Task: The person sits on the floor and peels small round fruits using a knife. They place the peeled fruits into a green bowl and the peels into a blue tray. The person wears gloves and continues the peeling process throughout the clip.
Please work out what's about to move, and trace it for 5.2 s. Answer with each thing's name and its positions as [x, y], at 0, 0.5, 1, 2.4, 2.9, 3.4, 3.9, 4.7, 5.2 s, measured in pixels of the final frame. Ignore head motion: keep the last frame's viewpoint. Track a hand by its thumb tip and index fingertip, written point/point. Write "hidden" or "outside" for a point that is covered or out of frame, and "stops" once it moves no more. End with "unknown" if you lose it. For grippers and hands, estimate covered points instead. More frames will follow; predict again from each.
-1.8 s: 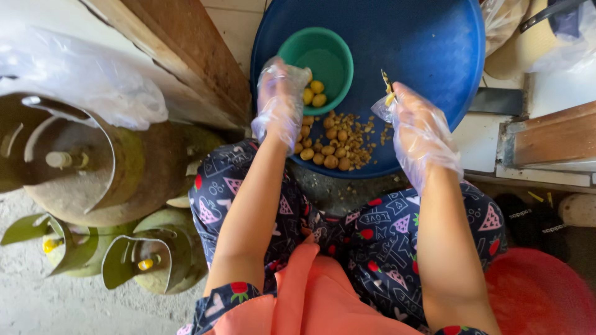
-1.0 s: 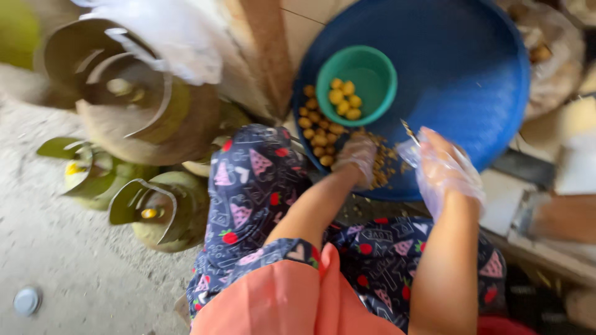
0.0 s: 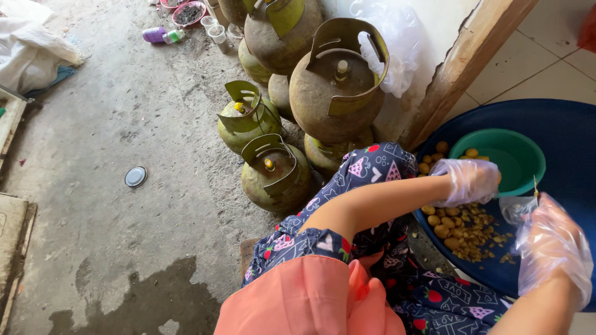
small paring knife: [536, 191] [568, 225] outside outside outside outside outside outside outside
small round yellow-brown fruit: [497, 177] [547, 192] [594, 253] outside outside outside outside outside outside
left hand: [483, 190]/[479, 188] [529, 207]/[524, 196] [593, 243]/outside outside outside outside outside outside outside
right hand: [542, 211]/[548, 199] [568, 245]/[559, 244] outside outside outside outside outside outside outside

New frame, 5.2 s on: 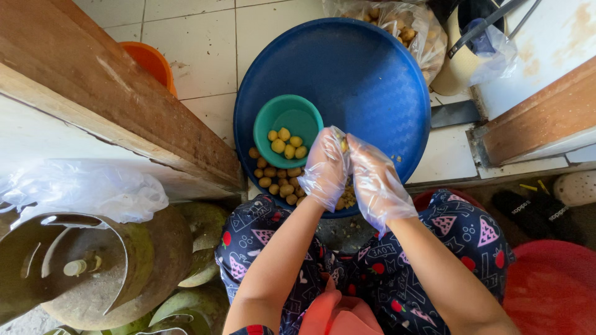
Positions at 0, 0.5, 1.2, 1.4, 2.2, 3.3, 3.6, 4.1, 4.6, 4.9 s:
small paring knife: [345, 142] [349, 134] [339, 147] [337, 146] [349, 144] [348, 143] [355, 144] [351, 150] [358, 149] [362, 149]
small round yellow-brown fruit: [343, 145] [349, 145] [340, 136] [339, 137] [345, 143] [345, 138] [351, 146] [351, 139] [360, 148] [358, 139]
left hand: [344, 140]/[343, 141] [345, 137]/[349, 143] [336, 129]/[344, 131] [324, 128]/[340, 130] [334, 129]/[349, 134] [336, 131]/[348, 134] [340, 136]/[350, 137] [356, 135]/[354, 133] [350, 134]/[360, 141] [348, 133]/[359, 135]
right hand: [350, 157]/[342, 141] [362, 151]/[355, 134] [348, 157]/[345, 145] [349, 163]/[342, 142] [358, 153]/[351, 144] [358, 159]/[352, 138] [366, 160]/[357, 141] [362, 158]/[357, 144] [366, 152]/[360, 137] [369, 155]/[365, 152]

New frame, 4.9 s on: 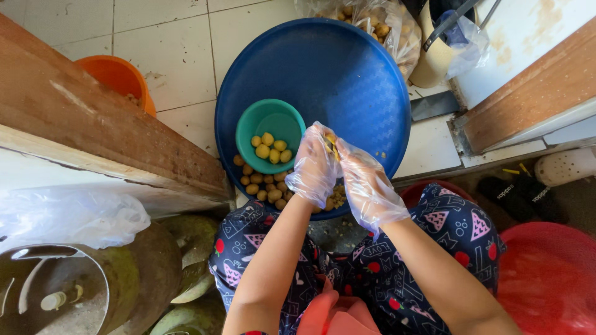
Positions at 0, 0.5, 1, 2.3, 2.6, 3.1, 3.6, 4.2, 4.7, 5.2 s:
small paring knife: [334, 149] [334, 145] [331, 148] [321, 146] [322, 134] [317, 147] [313, 145] [314, 144] [313, 145] [313, 137]
small round yellow-brown fruit: [331, 139] [332, 139] [328, 139] [318, 136] [326, 143] [314, 133] stops
left hand: [320, 133]/[331, 134] [327, 136]/[326, 131] [315, 129]/[328, 132] [304, 128]/[320, 132] [308, 134]/[325, 131] [308, 132]/[317, 127] [299, 132]/[315, 135] [299, 131]/[316, 132] [310, 132]/[318, 130] [304, 130]/[314, 130]
right hand: [340, 154]/[338, 151] [343, 151]/[336, 152] [341, 160]/[334, 147] [328, 152]/[321, 141] [336, 152]/[329, 135] [322, 151]/[315, 138] [315, 153]/[311, 141] [322, 153]/[315, 146] [323, 159]/[313, 142] [324, 154]/[317, 135]

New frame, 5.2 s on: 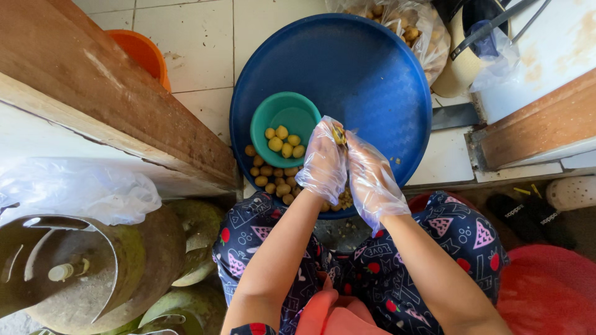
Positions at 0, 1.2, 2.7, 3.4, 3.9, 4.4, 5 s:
small paring knife: [342, 138] [336, 143] [346, 126] [333, 145] stops
left hand: [331, 129]/[341, 131] [326, 127]/[337, 129] [337, 131]/[345, 134] [321, 128]/[333, 129] [315, 127]/[328, 130] [322, 130]/[334, 131] [312, 126]/[329, 129]
right hand: [351, 156]/[345, 136] [342, 143]/[335, 145] [356, 142]/[350, 125] [339, 150]/[333, 140] [341, 145]/[332, 143] [343, 154]/[336, 139] [336, 149]/[331, 145]

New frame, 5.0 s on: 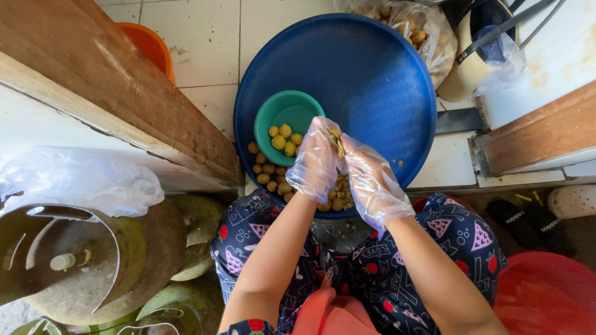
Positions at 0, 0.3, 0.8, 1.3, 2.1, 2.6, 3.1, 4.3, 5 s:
small paring knife: [338, 143] [336, 151] [341, 139] [345, 134] [348, 135] [347, 135] [353, 130] [360, 144] [357, 137]
small round yellow-brown fruit: [334, 134] [331, 137] [338, 145] [339, 144] [344, 126] [343, 126] [351, 139] stops
left hand: [318, 124]/[335, 128] [313, 121]/[335, 132] [328, 129]/[333, 136] [323, 124]/[343, 136] [338, 126]/[347, 121] [335, 125]/[342, 122] [343, 136]/[350, 132] [349, 144]/[350, 128] [347, 140]/[353, 135]
right hand: [343, 148]/[337, 144] [344, 153]/[340, 147] [354, 137]/[342, 137] [349, 147]/[344, 137] [358, 151]/[351, 129] [358, 150]/[351, 128] [361, 142]/[349, 139] [359, 149]/[353, 135] [364, 153]/[356, 141]

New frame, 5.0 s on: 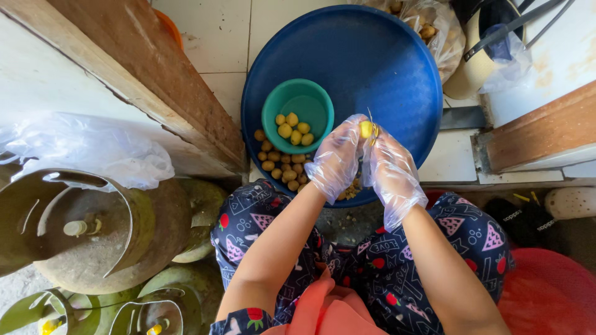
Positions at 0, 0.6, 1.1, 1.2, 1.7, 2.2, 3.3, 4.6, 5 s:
small paring knife: [372, 125] [376, 128] [362, 135] [361, 134] [367, 120] [361, 135] [363, 127] [366, 123] [385, 118]
small round yellow-brown fruit: [366, 129] [362, 120] [357, 121] [357, 121] [366, 130] [355, 122] [360, 122] [333, 135] [353, 129]
left hand: [361, 128]/[367, 124] [355, 124]/[365, 115] [349, 123]/[362, 114] [348, 124]/[360, 114] [360, 131]/[369, 125] [348, 126]/[356, 120] [355, 126]/[359, 115] [344, 125]/[341, 120] [346, 116]/[359, 114]
right hand: [379, 141]/[370, 128] [375, 139]/[371, 122] [367, 140]/[360, 131] [368, 136]/[360, 133] [374, 132]/[366, 121] [368, 135]/[359, 128] [375, 136]/[367, 131] [379, 129]/[372, 122] [396, 132]/[393, 116]

